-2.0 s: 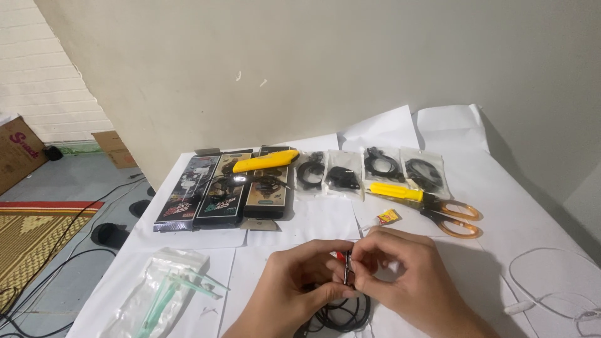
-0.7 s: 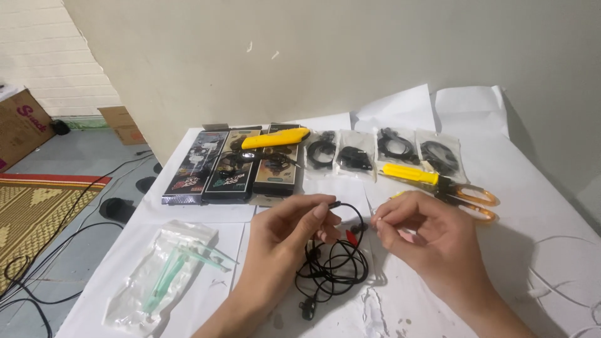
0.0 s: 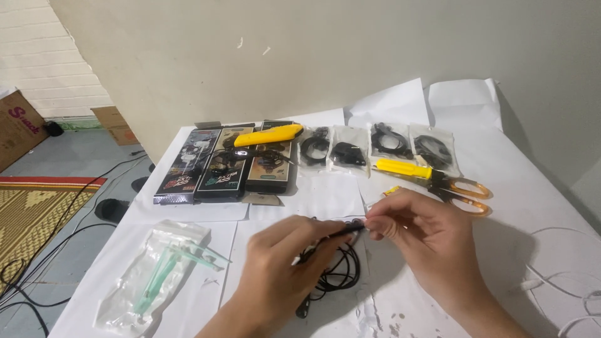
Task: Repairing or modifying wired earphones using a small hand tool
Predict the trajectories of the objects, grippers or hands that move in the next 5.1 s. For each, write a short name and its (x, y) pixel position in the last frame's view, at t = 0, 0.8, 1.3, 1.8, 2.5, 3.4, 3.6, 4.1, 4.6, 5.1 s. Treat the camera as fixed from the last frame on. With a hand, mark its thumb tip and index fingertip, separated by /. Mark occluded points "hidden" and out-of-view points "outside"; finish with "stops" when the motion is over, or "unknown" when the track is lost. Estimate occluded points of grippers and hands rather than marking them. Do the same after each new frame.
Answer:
black wired earphones: (332, 263) (334, 257) (343, 264) (345, 263) (346, 267) (342, 270) (342, 270) (343, 269) (345, 269) (343, 263)
left hand: (341, 240)/(341, 226) (325, 214)/(331, 225) (339, 236)/(347, 218) (344, 248)/(351, 209) (343, 253)/(348, 214) (342, 250)/(348, 215) (342, 251)/(348, 216) (344, 252)/(350, 217) stops
right hand: (372, 222)/(370, 220) (352, 235)/(349, 228) (360, 224)/(357, 221) (359, 226)/(357, 222) (350, 232)/(353, 233) (347, 241)/(348, 245) (347, 239)/(348, 243) (351, 237)/(353, 239) (355, 233)/(355, 234) (355, 231)/(355, 232)

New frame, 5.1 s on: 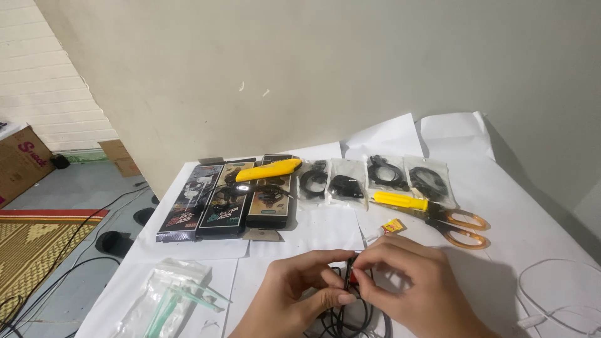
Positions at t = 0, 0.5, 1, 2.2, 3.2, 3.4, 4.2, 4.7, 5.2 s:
left hand: (350, 295)/(355, 258) (347, 292)/(348, 254) (346, 290)/(347, 251) (346, 289)/(344, 250) (349, 291)/(348, 254) stops
right hand: (357, 272)/(357, 274) (352, 278)/(352, 278) (353, 286)/(355, 291) (365, 257)/(360, 239) (363, 265)/(349, 250) (360, 266)/(348, 252) (357, 272)/(343, 256) stops

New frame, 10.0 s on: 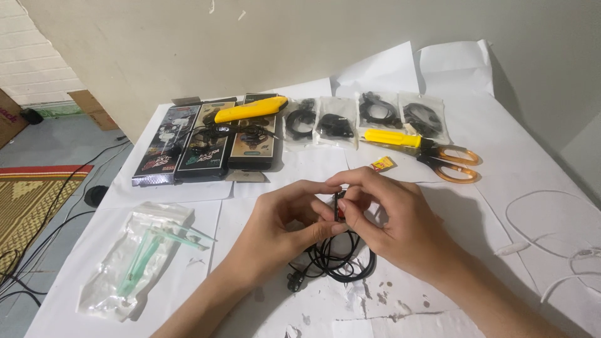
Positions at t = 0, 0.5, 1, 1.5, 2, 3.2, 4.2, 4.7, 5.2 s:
black wired earphones: (335, 246) (335, 245) (334, 246) (334, 243) (334, 245) (331, 239) (334, 233) (336, 210) (337, 209)
left hand: (340, 228)/(342, 193) (340, 227)/(343, 193) (340, 228)/(342, 194) (337, 227)/(341, 190) (339, 227)/(341, 193) (328, 217)/(337, 185) (332, 218)/(339, 188) unknown
right hand: (343, 205)/(329, 188) (344, 205)/(330, 189) (344, 206)/(329, 189) (342, 206)/(325, 190) (343, 205)/(325, 190) (336, 212)/(340, 190) (344, 198)/(341, 195) (342, 206)/(334, 196) (341, 210)/(337, 198)

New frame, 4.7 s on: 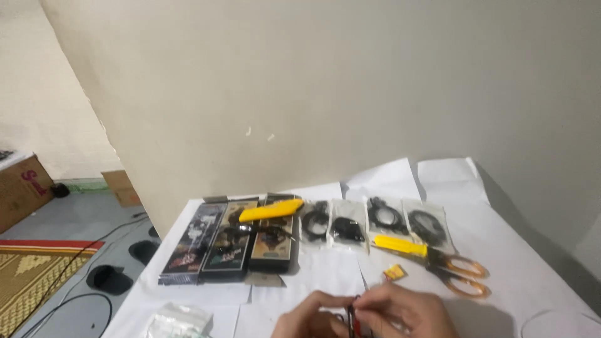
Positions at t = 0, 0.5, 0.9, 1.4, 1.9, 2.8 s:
black wired earphones: (353, 323) (354, 321) outside (353, 333) (356, 337) outside
right hand: (359, 318)/(351, 307) (358, 323)/(354, 309) (361, 320)/(358, 307) (372, 310)/(374, 318) (368, 319)/(372, 324) (373, 314)/(372, 318)

